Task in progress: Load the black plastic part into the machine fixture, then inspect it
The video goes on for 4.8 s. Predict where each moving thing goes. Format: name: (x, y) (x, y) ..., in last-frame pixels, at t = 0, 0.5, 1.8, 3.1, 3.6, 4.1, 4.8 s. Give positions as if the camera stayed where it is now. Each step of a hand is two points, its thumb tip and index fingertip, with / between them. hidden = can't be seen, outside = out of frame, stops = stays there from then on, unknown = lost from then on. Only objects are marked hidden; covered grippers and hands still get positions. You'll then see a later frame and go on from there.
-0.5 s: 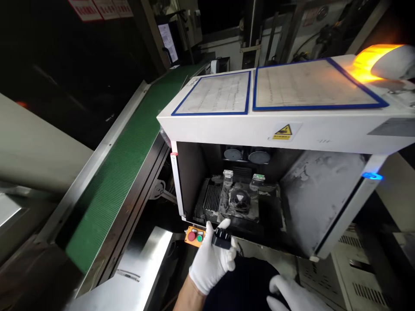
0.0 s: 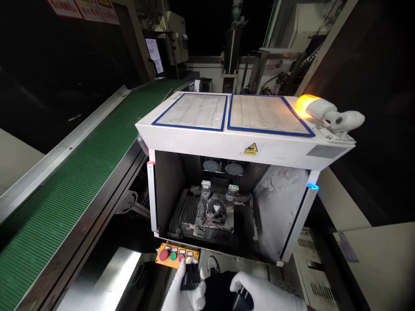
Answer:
black plastic part: (191, 276) (188, 286) hidden (208, 180) (210, 183) hidden hidden
left hand: (189, 259)/(197, 262) (185, 263)/(190, 265) (192, 227)/(193, 238) (212, 177)/(210, 178) (211, 178)/(209, 179) (211, 178)/(209, 179) (213, 178)/(210, 182)
right hand: outside/(233, 299) (235, 189)/(229, 177) (228, 196)/(229, 186) (226, 193)/(229, 185) (226, 193)/(230, 186) (227, 191)/(225, 182) (226, 185)/(229, 185)

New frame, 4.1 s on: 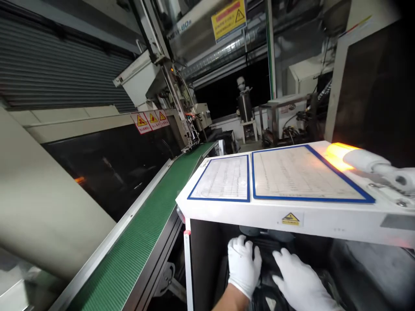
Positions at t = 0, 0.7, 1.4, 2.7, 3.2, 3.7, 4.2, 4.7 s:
left hand: (254, 248)/(253, 249) (258, 249)/(255, 253) (262, 249)/(255, 251) outside unknown
right hand: (282, 269)/(276, 253) (277, 261)/(281, 261) (276, 257)/(283, 262) outside outside outside outside outside

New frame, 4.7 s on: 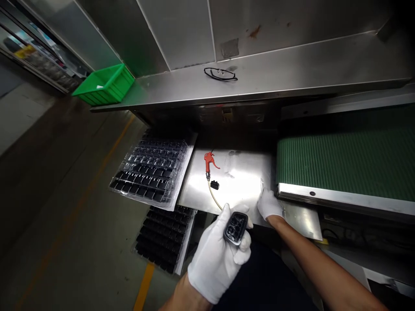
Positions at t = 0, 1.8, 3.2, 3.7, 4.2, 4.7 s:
black plastic part: (235, 227) (204, 196) (229, 185) stops
black plastic part: (215, 185) (215, 185) hidden (211, 196) (215, 201) (215, 206)
left hand: (231, 202)/(248, 209) (208, 179)/(215, 188) (222, 174)/(222, 177) (207, 173)/(214, 182) (206, 177)/(214, 188) (195, 176)/(214, 189)

